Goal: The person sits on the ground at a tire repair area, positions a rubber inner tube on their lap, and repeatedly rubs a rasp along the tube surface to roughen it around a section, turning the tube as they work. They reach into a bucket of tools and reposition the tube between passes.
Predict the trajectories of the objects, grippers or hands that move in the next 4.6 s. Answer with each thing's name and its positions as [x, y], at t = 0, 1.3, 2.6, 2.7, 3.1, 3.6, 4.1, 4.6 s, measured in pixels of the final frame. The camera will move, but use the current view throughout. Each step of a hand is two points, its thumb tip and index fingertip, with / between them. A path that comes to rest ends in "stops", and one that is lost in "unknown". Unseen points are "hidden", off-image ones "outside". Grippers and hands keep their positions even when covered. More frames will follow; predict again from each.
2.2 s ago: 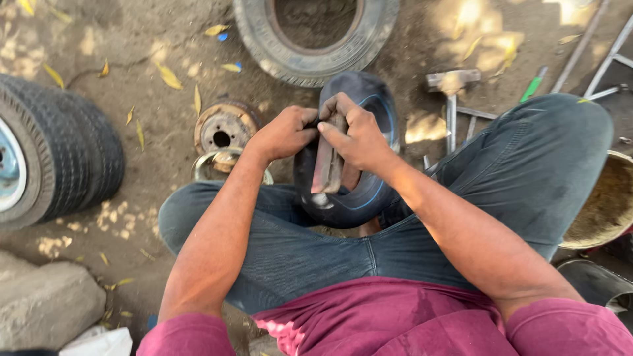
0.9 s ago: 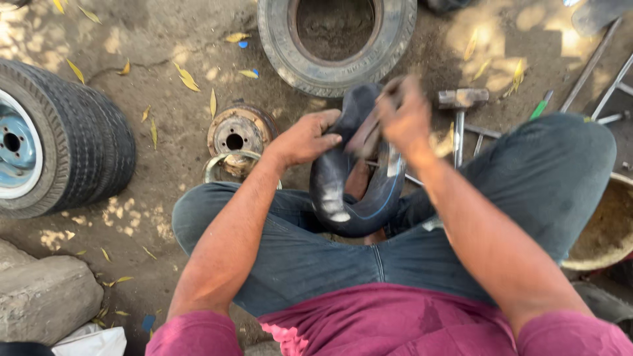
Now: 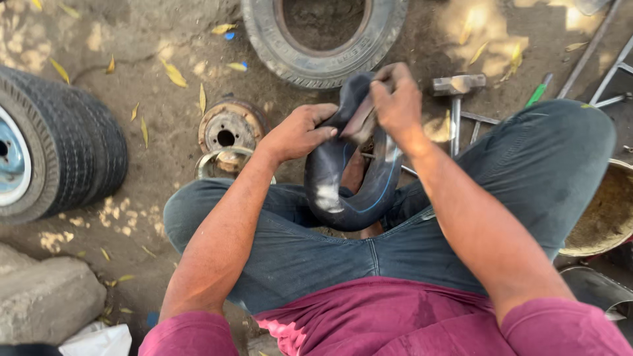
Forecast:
flat reddish rasp block: [366, 112] [346, 149] [362, 115] [338, 146] [336, 148] [368, 108] [347, 142] [349, 132]
left hand: [332, 134]/[342, 118] [333, 132]/[344, 116] [329, 128]/[338, 112] [328, 128]/[334, 114] [328, 130]/[336, 115] [330, 130]/[337, 120] [327, 135]/[333, 121] [329, 137]/[327, 130]
right hand: [373, 89]/[377, 85] [360, 101]/[364, 98] [361, 91]/[368, 86] [350, 101]/[355, 95] [350, 101]/[353, 94] [365, 88]/[371, 84] [356, 103]/[359, 98] [360, 99]/[363, 96]

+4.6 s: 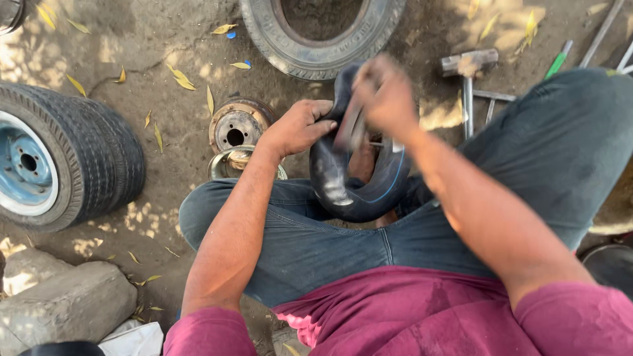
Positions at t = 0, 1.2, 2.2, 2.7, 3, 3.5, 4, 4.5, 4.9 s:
flat reddish rasp block: [354, 119] [367, 103] [356, 117] [360, 113] [363, 112] [351, 130] [350, 146] [366, 105] [370, 104]
left hand: [334, 126]/[332, 119] [333, 126]/[331, 120] [333, 128]/[337, 121] [332, 127]/[320, 123] [332, 129]/[332, 120] [331, 126]/[332, 118] [331, 130]/[326, 123] [333, 128]/[325, 124] [337, 124]/[328, 120]
right hand: [362, 84]/[366, 80] [364, 82]/[368, 79] [361, 86]/[364, 81] [360, 87]/[364, 82] [361, 84]/[370, 74] [355, 96]/[361, 100] [351, 105]/[356, 100] [363, 80]/[364, 75] [365, 74]/[371, 70]

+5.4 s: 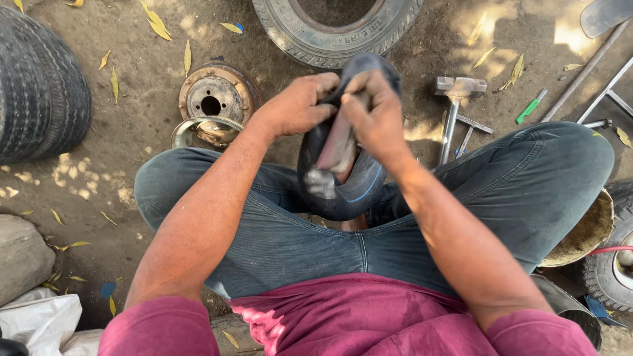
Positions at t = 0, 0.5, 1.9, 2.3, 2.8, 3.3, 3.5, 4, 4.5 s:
flat reddish rasp block: [342, 136] [371, 102] [347, 124] [363, 109] [366, 115] [346, 131] [371, 110] [341, 145] [374, 105]
left hand: [333, 114]/[335, 100] [337, 117]/[342, 106] [332, 117]/[341, 106] [329, 119]/[338, 111] [331, 120]/[347, 103] [330, 117]/[341, 105] [331, 118]/[341, 108] [330, 119]/[333, 112] [332, 120]/[329, 113]
right hand: [365, 82]/[371, 81] [380, 79]/[386, 78] [367, 88]/[373, 83] [376, 84]/[381, 81] [383, 82]/[389, 78] [368, 88]/[375, 82] [387, 79]/[394, 76] [360, 95]/[365, 91] [382, 83]/[388, 79]

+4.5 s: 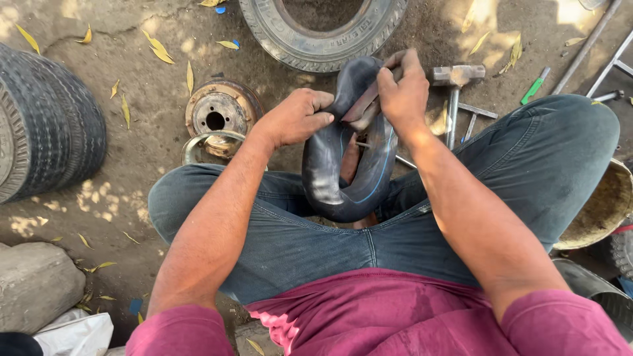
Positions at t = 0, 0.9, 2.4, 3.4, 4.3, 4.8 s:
flat reddish rasp block: [367, 101] [343, 148] [342, 136] [339, 138] [370, 98] [340, 138]
left hand: [327, 120]/[324, 114] [331, 122]/[337, 114] [329, 119]/[331, 112] [328, 119]/[330, 110] [328, 118]/[335, 111] [327, 118]/[336, 109]
right hand: [372, 79]/[377, 75] [359, 93]/[360, 90] [358, 86]/[361, 82] [357, 87]/[362, 84] [369, 71]/[373, 66] [355, 80]/[359, 76]

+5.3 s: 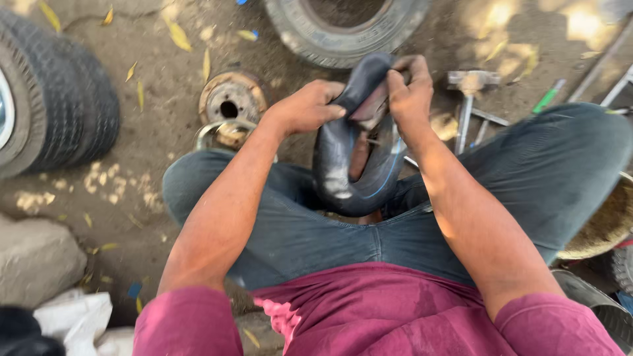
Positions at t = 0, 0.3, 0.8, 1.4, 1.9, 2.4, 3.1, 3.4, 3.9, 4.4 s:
flat reddish rasp block: [375, 102] [365, 111] [376, 110] [374, 102] [363, 124] [366, 111] [352, 132] [346, 140] [377, 103] [347, 141]
left hand: [340, 114]/[348, 105] [341, 116]/[347, 107] [340, 115]/[350, 106] [339, 116]/[345, 107] [342, 115]/[351, 105] [343, 116]/[343, 110] [343, 115]/[338, 110] [340, 118]/[341, 111] [341, 117]/[336, 114] [344, 113]/[338, 107]
right hand: [381, 76]/[383, 71] [377, 77]/[382, 72] [382, 75]/[386, 71] [378, 75]/[380, 70] [377, 74]/[383, 68] [375, 74]/[380, 70] [362, 88]/[368, 81] [365, 88]/[372, 82] [379, 76]/[383, 72] [364, 82]/[368, 77]

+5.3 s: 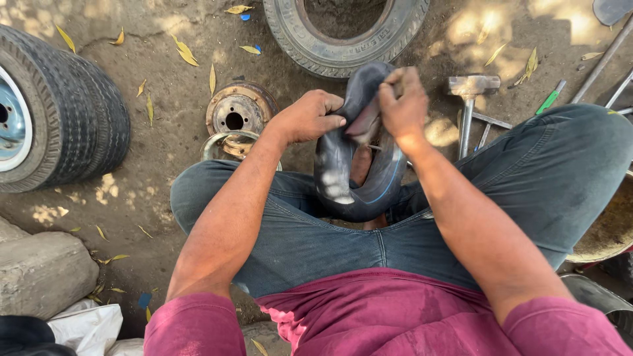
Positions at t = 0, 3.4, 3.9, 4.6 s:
black rubber inner tube: [361, 144] [350, 133] [361, 122] hidden
flat reddish rasp block: [369, 116] [368, 130] [370, 126] hidden
left hand: [343, 123]/[338, 117] [269, 41]/[250, 29] [273, 62]/[275, 48] [279, 65]/[281, 52]
right hand: [371, 85]/[378, 81] [366, 97]/[372, 87] [360, 94]/[362, 87] unknown

